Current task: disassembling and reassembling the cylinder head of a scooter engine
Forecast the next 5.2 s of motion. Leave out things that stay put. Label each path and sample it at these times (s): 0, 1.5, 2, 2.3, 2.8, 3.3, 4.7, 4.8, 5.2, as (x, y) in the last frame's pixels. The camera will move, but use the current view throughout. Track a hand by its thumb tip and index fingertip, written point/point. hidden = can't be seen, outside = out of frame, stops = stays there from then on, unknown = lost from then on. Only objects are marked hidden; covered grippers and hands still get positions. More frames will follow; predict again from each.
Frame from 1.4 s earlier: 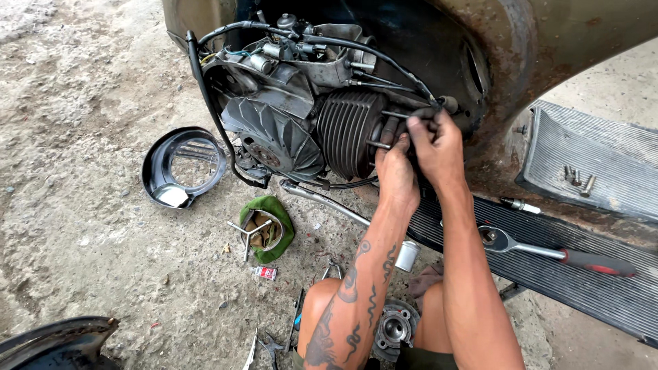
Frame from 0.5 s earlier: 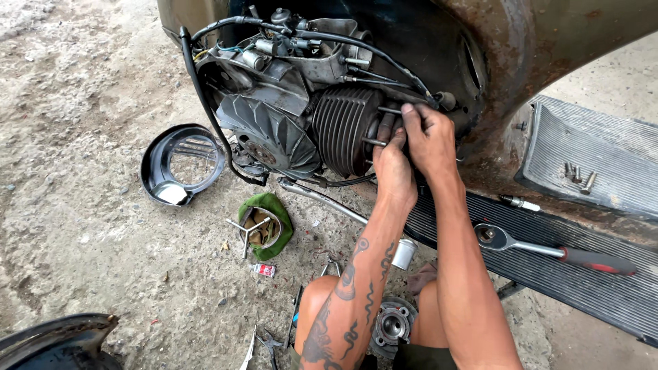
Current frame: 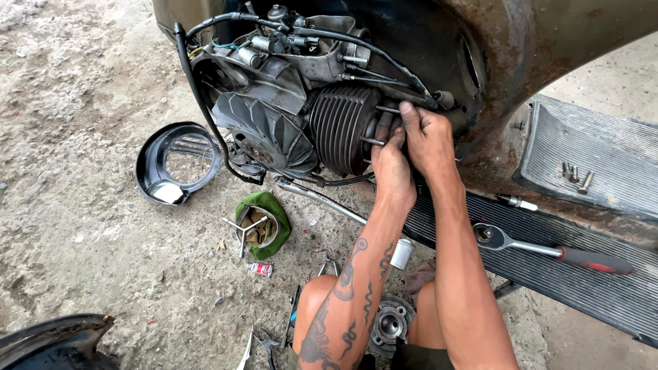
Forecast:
shiny silver hex nut: hidden hidden hidden hidden hidden hidden (422, 132) (431, 138) (383, 202)
left hand: (404, 125)/(398, 108) (418, 128)/(402, 109) (412, 133)/(404, 112) (409, 132)/(402, 112) (430, 159)/(436, 150) (449, 208)/(448, 201) (415, 149)/(423, 134) (431, 163)/(437, 151) (359, 237)/(361, 223)
right hand: (418, 104)/(409, 129) (404, 109)/(401, 122) (404, 111)/(401, 121) (407, 108)/(402, 120) (424, 155)/(422, 167) (473, 228)/(472, 223) (421, 137)/(424, 131) (434, 140)/(443, 139) (380, 226)/(373, 211)

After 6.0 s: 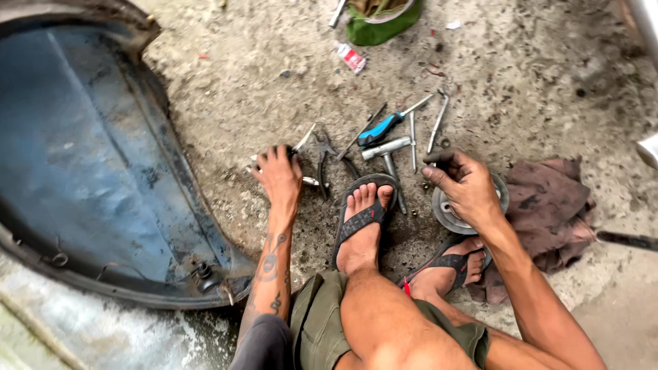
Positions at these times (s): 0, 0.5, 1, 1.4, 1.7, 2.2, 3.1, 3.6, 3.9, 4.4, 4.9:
shiny silver hex nut: (432, 164) (481, 171) (473, 179) (476, 178) (491, 179) (471, 184) (477, 180) (471, 186) (476, 210) (584, 230) (526, 192)
small dark steel nut: hidden hidden hidden (436, 143) (450, 148) (412, 133) (358, 113) stops
left hand: (296, 158)/(287, 152) (369, 150)/(367, 140) (378, 119)/(379, 113) (439, 150)/(435, 131) (451, 155)/(453, 140) (376, 131)/(378, 119) (403, 170)/(406, 158) (429, 192)/(429, 189) (439, 205)/(434, 187) (451, 177)/(453, 166) (470, 159)/(462, 147)
right hand: (427, 168)/(429, 157) (481, 172)/(480, 164) (473, 181)/(474, 173) (476, 182)/(476, 176) (488, 186)/(491, 171) (471, 186)/(470, 174) (473, 181)/(475, 172) (468, 184)/(466, 175) (478, 211)/(477, 199) (578, 243)/(582, 218) (530, 205)/(531, 189)

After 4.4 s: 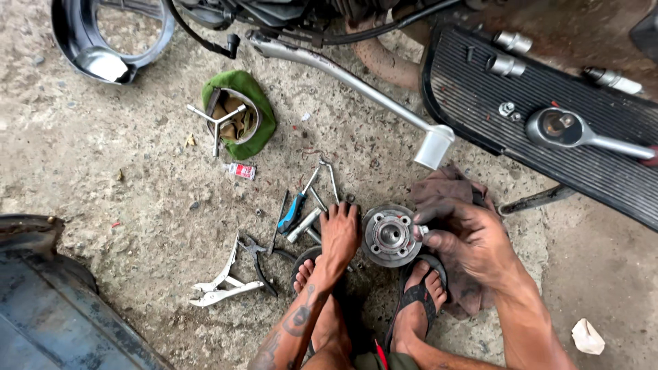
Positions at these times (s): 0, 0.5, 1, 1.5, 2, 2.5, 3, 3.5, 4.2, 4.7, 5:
silver offset ring wrench: (334, 188) (334, 188) (334, 188) (334, 188) (334, 188) (328, 200) (332, 213) (342, 211) outside outside outside
shiny silver hex nut: (423, 230) (392, 216) (385, 213) (387, 212) (377, 217) (378, 214) (380, 215) (406, 242) (542, 15) outside outside
left hand: (358, 225)/(354, 215) (357, 206)/(348, 199) (357, 208)/(355, 198) (353, 218)/(355, 219) (339, 205)/(331, 204) (327, 211)/(327, 215) (326, 229)/(326, 225) (335, 229)/(337, 210) outside outside outside
right hand: (424, 242)/(418, 222) (399, 225)/(395, 212) (382, 220)/(380, 206) (381, 217)/(380, 207) (377, 218)/(374, 213) (377, 218)/(375, 207) (379, 219)/(376, 208) (407, 251)/(405, 234) (539, 21)/(542, 7) outside outside

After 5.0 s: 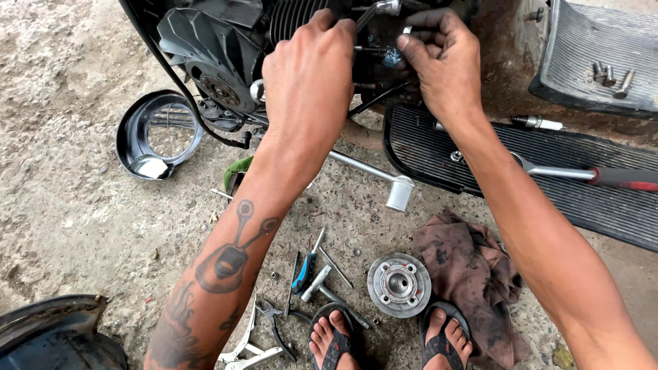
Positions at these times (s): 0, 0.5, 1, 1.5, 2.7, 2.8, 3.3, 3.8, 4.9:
silver offset ring wrench: (325, 47) (308, 45) (304, 45) (306, 48) (305, 48) (306, 48) (306, 50) (307, 48) (309, 58)
shiny silver hex nut: (407, 31) (396, 12) (394, 9) hidden (386, 9) (388, 9) (390, 10) (386, 8) (380, 8)
left hand: (330, 49)/(338, 50) (319, 45)/(323, 46) (311, 48)/(319, 43) (320, 54)/(319, 37) (312, 55)/(317, 48) (311, 56)/(318, 49) (315, 52)/(315, 53) (317, 50)/(318, 51) (322, 64)/(308, 40)
right hand: (401, 37)/(410, 25) (393, 22)/(402, 10) (389, 17)/(399, 8) outside/(393, 25) outside/(390, 31) outside/(392, 40) outside/(390, 41) outside/(392, 49) outside/(389, 40)

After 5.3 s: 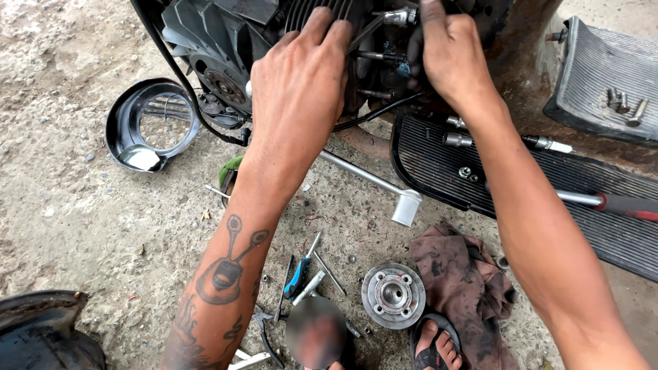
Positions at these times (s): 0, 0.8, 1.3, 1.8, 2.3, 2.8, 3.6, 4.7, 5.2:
silver offset ring wrench: (326, 53) (334, 57) (328, 52) (340, 40) (358, 41) (369, 27) (379, 45) (334, 62) (333, 62)
left hand: (339, 52)/(336, 52) (350, 66)/(342, 59) (345, 49)/(336, 56) (340, 37)/(296, 42) (345, 43)/(377, 34) (388, 59)/(382, 16) (379, 55)/(382, 31) (348, 72)/(336, 32) (343, 73)/(344, 45)
right hand: outside/(411, 65) outside/(412, 43) (421, 19)/(417, 10) (419, 7)/(417, 38) (423, 16)/(414, 22) (408, 10)/(431, 32) (390, 15)/(404, 28) (411, 13)/(415, 31) outside/(404, 56)

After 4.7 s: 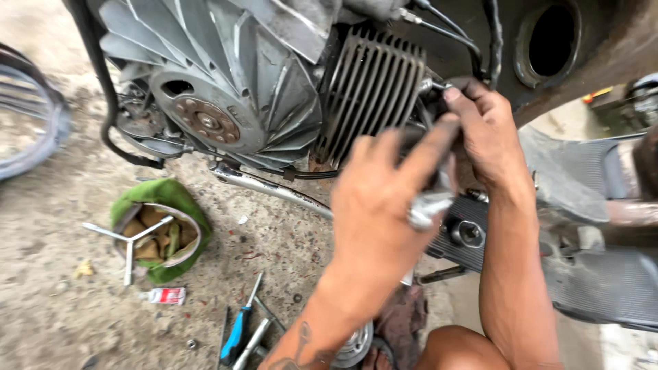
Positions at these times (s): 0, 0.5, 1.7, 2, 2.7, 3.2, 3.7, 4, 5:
silver offset ring wrench: (432, 149) (437, 151) (448, 150) (452, 151) (438, 138) (449, 149) (454, 152) (480, 162) (445, 148)
left hand: (447, 164)/(447, 119) (443, 164)/(453, 136) (448, 163)/(446, 137) (455, 163)/(453, 137) (450, 140)/(452, 115) (462, 150)/(460, 129) (471, 147)/(465, 129) (506, 154)/(492, 134) (467, 151)/(465, 125)
right hand: (451, 88)/(449, 106) (474, 75)/(440, 129) (470, 87)/(453, 122) (468, 88)/(453, 117) (469, 88)/(469, 125) (485, 79)/(447, 140) (468, 93)/(448, 108) (470, 94)/(446, 116) (466, 96)/(452, 96)

